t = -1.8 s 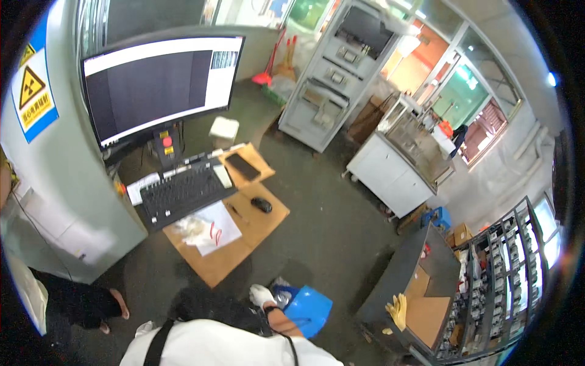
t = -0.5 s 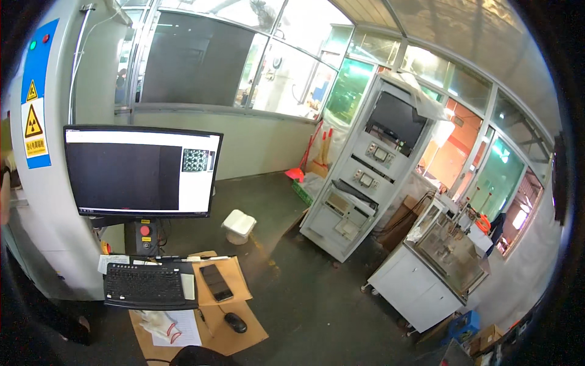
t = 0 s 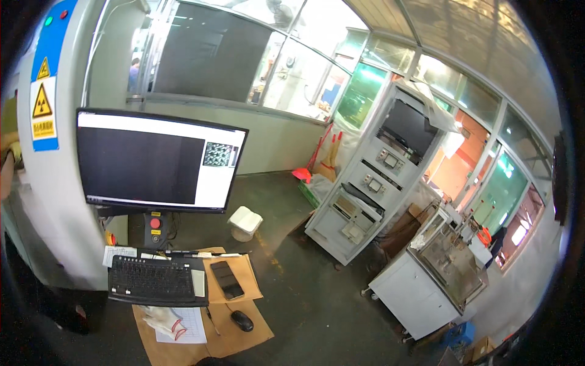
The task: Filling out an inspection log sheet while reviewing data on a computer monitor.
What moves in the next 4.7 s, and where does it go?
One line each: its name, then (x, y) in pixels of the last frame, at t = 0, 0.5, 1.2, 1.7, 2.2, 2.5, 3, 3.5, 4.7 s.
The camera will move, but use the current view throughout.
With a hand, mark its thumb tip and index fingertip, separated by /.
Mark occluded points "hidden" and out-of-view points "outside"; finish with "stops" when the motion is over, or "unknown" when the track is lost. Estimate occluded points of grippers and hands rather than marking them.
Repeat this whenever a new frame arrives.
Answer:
cardboard-topped green crate cart: (205, 332) (205, 332) (205, 332) (205, 332) (205, 332) (205, 332) (205, 332) (203, 326) (197, 321)
left hand: (139, 349)/(140, 351) outside outside outside outside outside outside (162, 359)/(155, 348) (147, 349)/(147, 348)
right hand: outside outside outside outside outside outside outside (258, 331)/(260, 322) (256, 339)/(260, 333)

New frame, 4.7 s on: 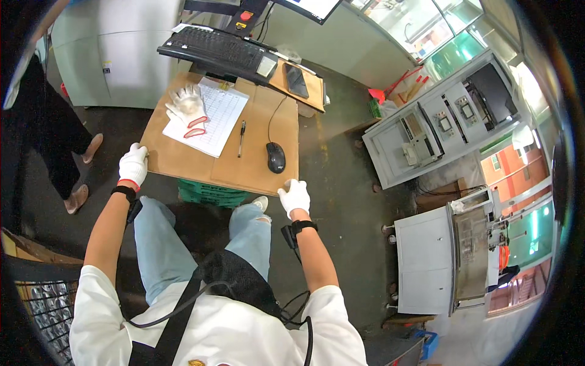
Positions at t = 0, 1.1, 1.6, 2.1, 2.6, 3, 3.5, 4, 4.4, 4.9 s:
left hand: (144, 157)/(145, 155) (164, 146)/(158, 136) (159, 149)/(154, 139) (158, 153)/(153, 142) (161, 151)/(156, 140) (164, 150)/(159, 143) (168, 150)/(160, 140) (167, 149)/(159, 139) (167, 152)/(159, 141) (162, 154)/(155, 142)
right hand: (280, 191)/(288, 186) (271, 159)/(282, 144) (269, 158)/(277, 143) (267, 160)/(274, 146) (269, 159)/(273, 147) (271, 158)/(276, 145) (282, 159)/(289, 143) (281, 158)/(288, 142) (280, 160)/(286, 145) (270, 162)/(279, 147)

